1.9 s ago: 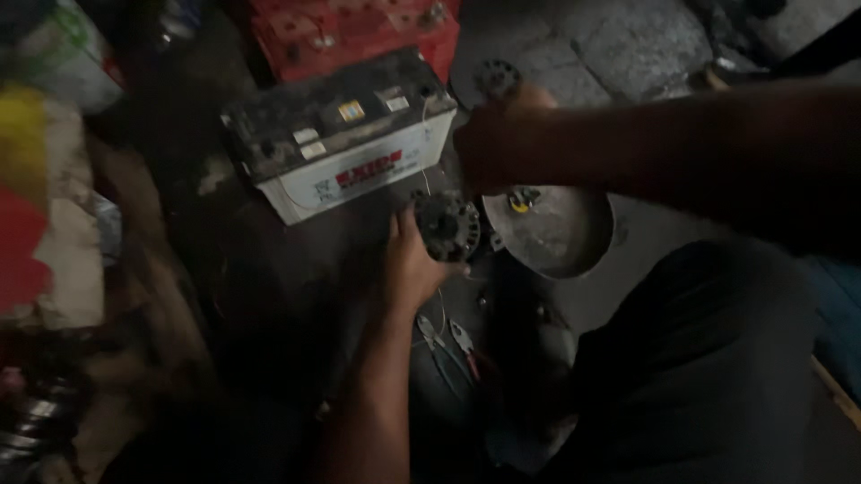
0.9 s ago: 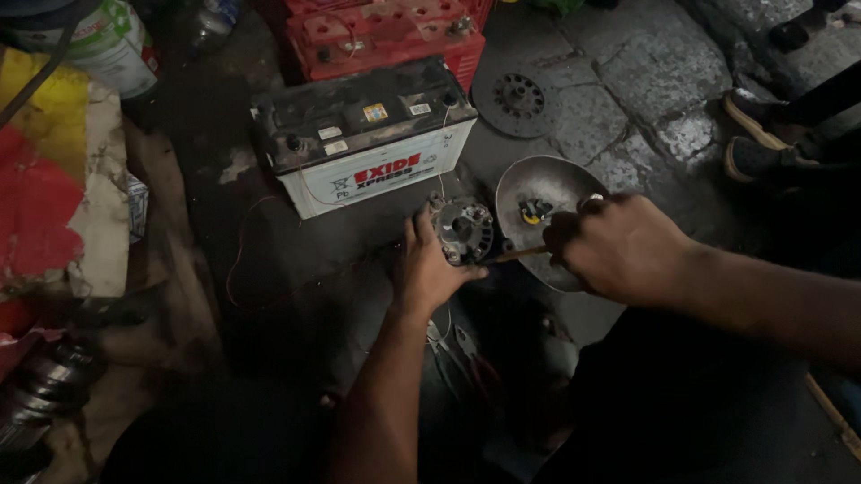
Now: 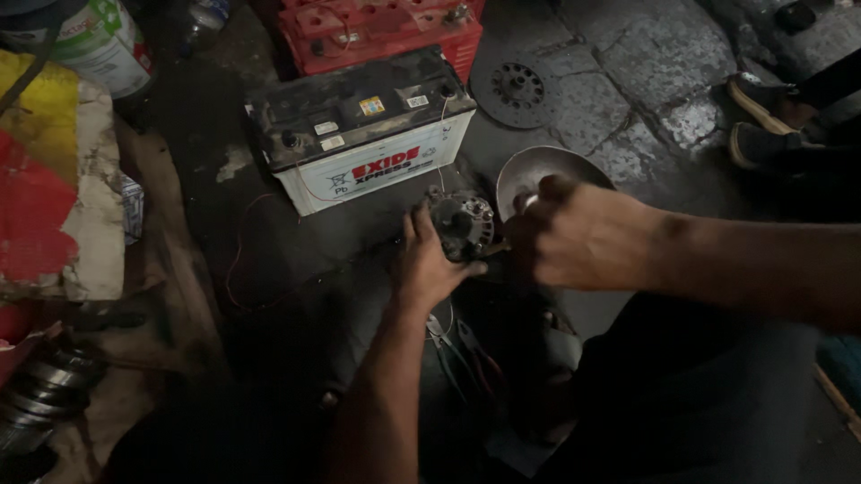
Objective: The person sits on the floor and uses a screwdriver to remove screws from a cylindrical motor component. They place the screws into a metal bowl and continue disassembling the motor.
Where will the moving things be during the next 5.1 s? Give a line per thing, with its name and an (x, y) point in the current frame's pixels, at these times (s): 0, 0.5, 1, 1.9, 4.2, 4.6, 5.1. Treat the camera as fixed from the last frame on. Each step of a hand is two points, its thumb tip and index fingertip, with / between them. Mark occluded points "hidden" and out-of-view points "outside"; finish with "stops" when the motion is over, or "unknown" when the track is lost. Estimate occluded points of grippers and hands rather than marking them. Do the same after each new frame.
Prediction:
cylindrical motor (alternator): (461, 226) (461, 228) (461, 227) (458, 227) hidden (439, 230) (440, 232)
green-handled screwdriver: (503, 246) (507, 242) (501, 244) (502, 241) hidden (516, 140) (455, 163)
left hand: (485, 271)/(420, 199) (475, 274)/(417, 201) (479, 269)/(416, 214) (476, 265)/(410, 209) (455, 213)/(381, 163) (461, 270)/(398, 227) (461, 280)/(399, 227)
right hand: (577, 259)/(580, 247) (523, 244)/(535, 225) (532, 236)/(524, 216) (556, 246)/(552, 231) unknown

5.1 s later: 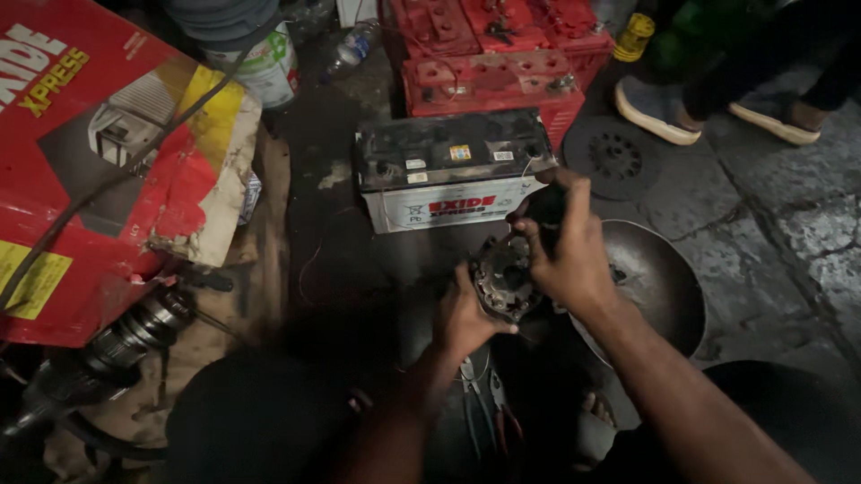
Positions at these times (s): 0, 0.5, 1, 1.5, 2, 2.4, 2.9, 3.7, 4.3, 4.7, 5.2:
cylindrical motor (alternator): (506, 280) (507, 280) (499, 279) (503, 286) (520, 289) (531, 289) (533, 288) (535, 283) (537, 288) (522, 283) (499, 286)
green-handled screwdriver: (533, 223) (528, 224) (523, 232) (515, 222) hidden hidden hidden hidden (508, 256) (546, 244) (625, 270)
left hand: (515, 331)/(469, 265) (516, 332)/(467, 265) (513, 331)/(466, 262) (515, 329)/(468, 258) (524, 333)/(485, 265) (532, 334)/(494, 266) (538, 329)/(491, 262) (539, 330)/(490, 266) (541, 333)/(493, 269) (533, 328)/(478, 266) (512, 332)/(469, 265)
right hand: (524, 221)/(551, 173) (520, 226)/(543, 182) (505, 230)/(528, 184) (480, 222)/(492, 185) (515, 243)/(518, 227) (537, 241)/(545, 230) (547, 238)/(550, 229) (538, 258)/(544, 238) (528, 259)/(544, 236) (560, 250)/(586, 237) (647, 271)/(654, 254)

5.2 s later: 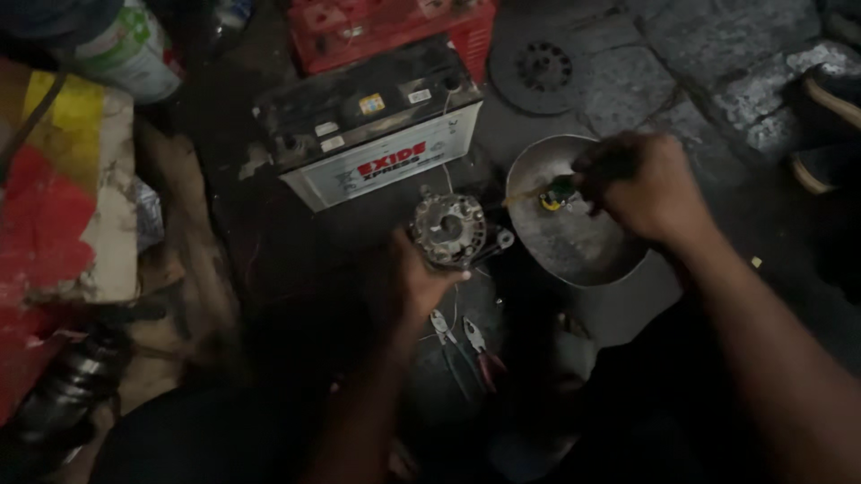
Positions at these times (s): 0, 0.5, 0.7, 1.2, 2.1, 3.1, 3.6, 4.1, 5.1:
cylindrical motor (alternator): (449, 233) (440, 239) (439, 240) (439, 239) (439, 235) (435, 235) (436, 233) (434, 249) (434, 241)
green-handled screwdriver: (562, 184) (549, 167) (549, 176) (538, 177) (538, 177) (517, 189) (480, 204) (445, 230) (451, 226)
left hand: (473, 274)/(413, 219) (429, 275)/(404, 199) (423, 278)/(404, 204) (424, 274)/(408, 207) (423, 273)/(408, 207) (413, 258)/(400, 215) (441, 265)/(432, 272) (408, 259)/(410, 261) (409, 249)/(401, 247)
right hand: (582, 179)/(587, 160) (564, 142)/(578, 104) (562, 152)/(573, 115) (543, 161)/(554, 120) (544, 158)/(554, 119) (513, 195)/(489, 172) (460, 171)/(478, 210) (437, 181)/(454, 227) (459, 181)/(459, 217)

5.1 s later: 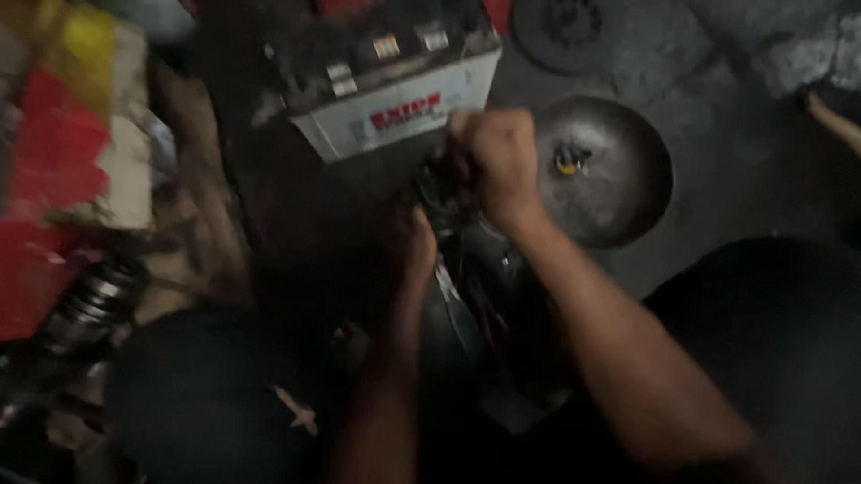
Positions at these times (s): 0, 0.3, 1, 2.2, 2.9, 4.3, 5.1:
cylindrical motor (alternator): (444, 196) (454, 185) (452, 194) (446, 201) (449, 216) (465, 201) (457, 190)
green-handled screwdriver: (459, 168) (526, 138) (467, 172) (431, 157) hidden (408, 170) (550, 134)
left hand: (418, 202)/(410, 201) (451, 218)/(418, 209) (499, 212)/(428, 214) (477, 230)/(415, 214) (485, 230)/(424, 205) (491, 219)/(434, 197) (409, 192)/(398, 194)
right hand: (470, 119)/(468, 160) (551, 74)/(540, 142) (496, 100)/(496, 155) (410, 112)/(432, 161) (378, 107)/(400, 159) (379, 98)/(410, 149) (641, 27)/(596, 98)

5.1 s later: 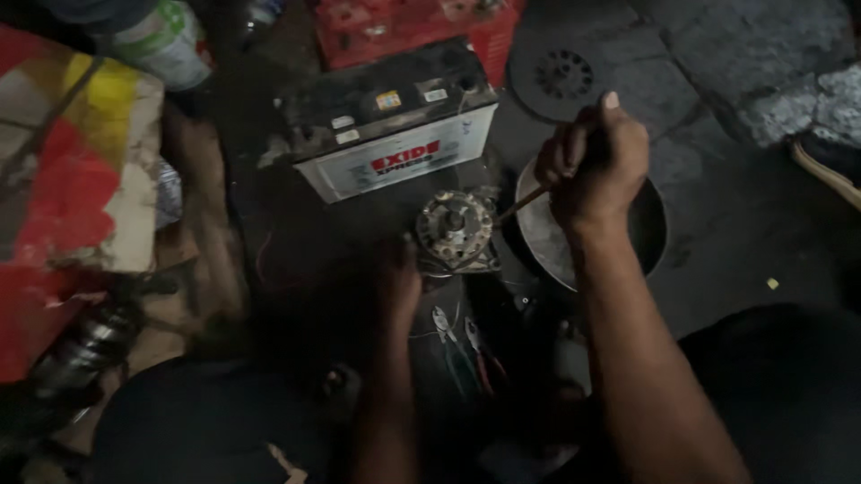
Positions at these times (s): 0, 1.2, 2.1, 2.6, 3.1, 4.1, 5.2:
green-handled screwdriver: (541, 191) (537, 191) (536, 199) (530, 200) (514, 204) (505, 206) (499, 196)
left hand: (408, 236)/(398, 237) (396, 232)/(403, 250) (400, 223)/(389, 244) (400, 224)/(392, 246) (401, 214)/(385, 226) (393, 205)/(398, 207) (398, 202)/(400, 205)
right hand: (621, 99)/(583, 158) (615, 109)/(584, 163) (599, 107)/(580, 170) (589, 110)/(573, 171) (535, 136)/(552, 182) (530, 123)/(517, 145) (514, 129)/(502, 156)

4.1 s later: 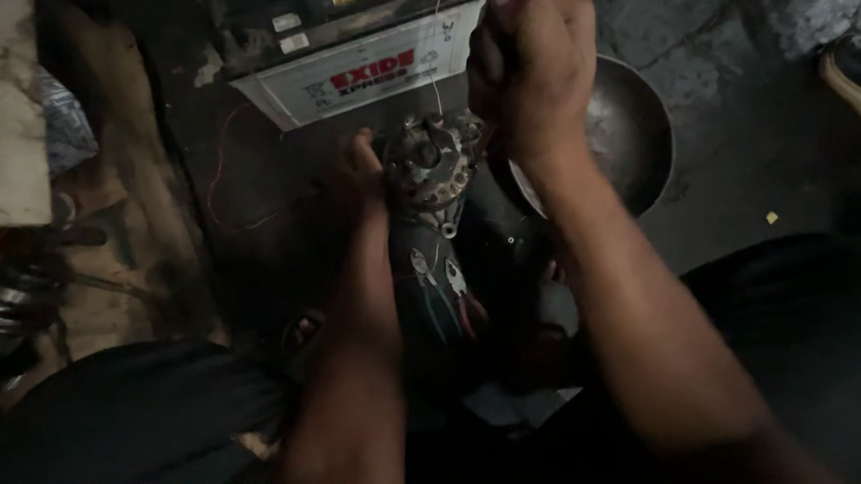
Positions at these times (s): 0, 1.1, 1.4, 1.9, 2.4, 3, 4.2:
green-handled screwdriver: (490, 129) (484, 117) (491, 122) (488, 115) (483, 210) (478, 316) (478, 316)
left hand: (360, 129)/(367, 130) (365, 124)/(368, 128) (366, 123)/(373, 131) (361, 115)/(370, 126) (466, 182)/(368, 125) (463, 167)/(395, 124) (325, 268)/(272, 72)
right hand: (526, 9)/(507, 42) (505, 15)/(487, 58) (491, 5)/(494, 87) outside/(511, 56) (503, 209)/(497, 235) (478, 187)/(452, 200) (571, 202)/(510, 201)

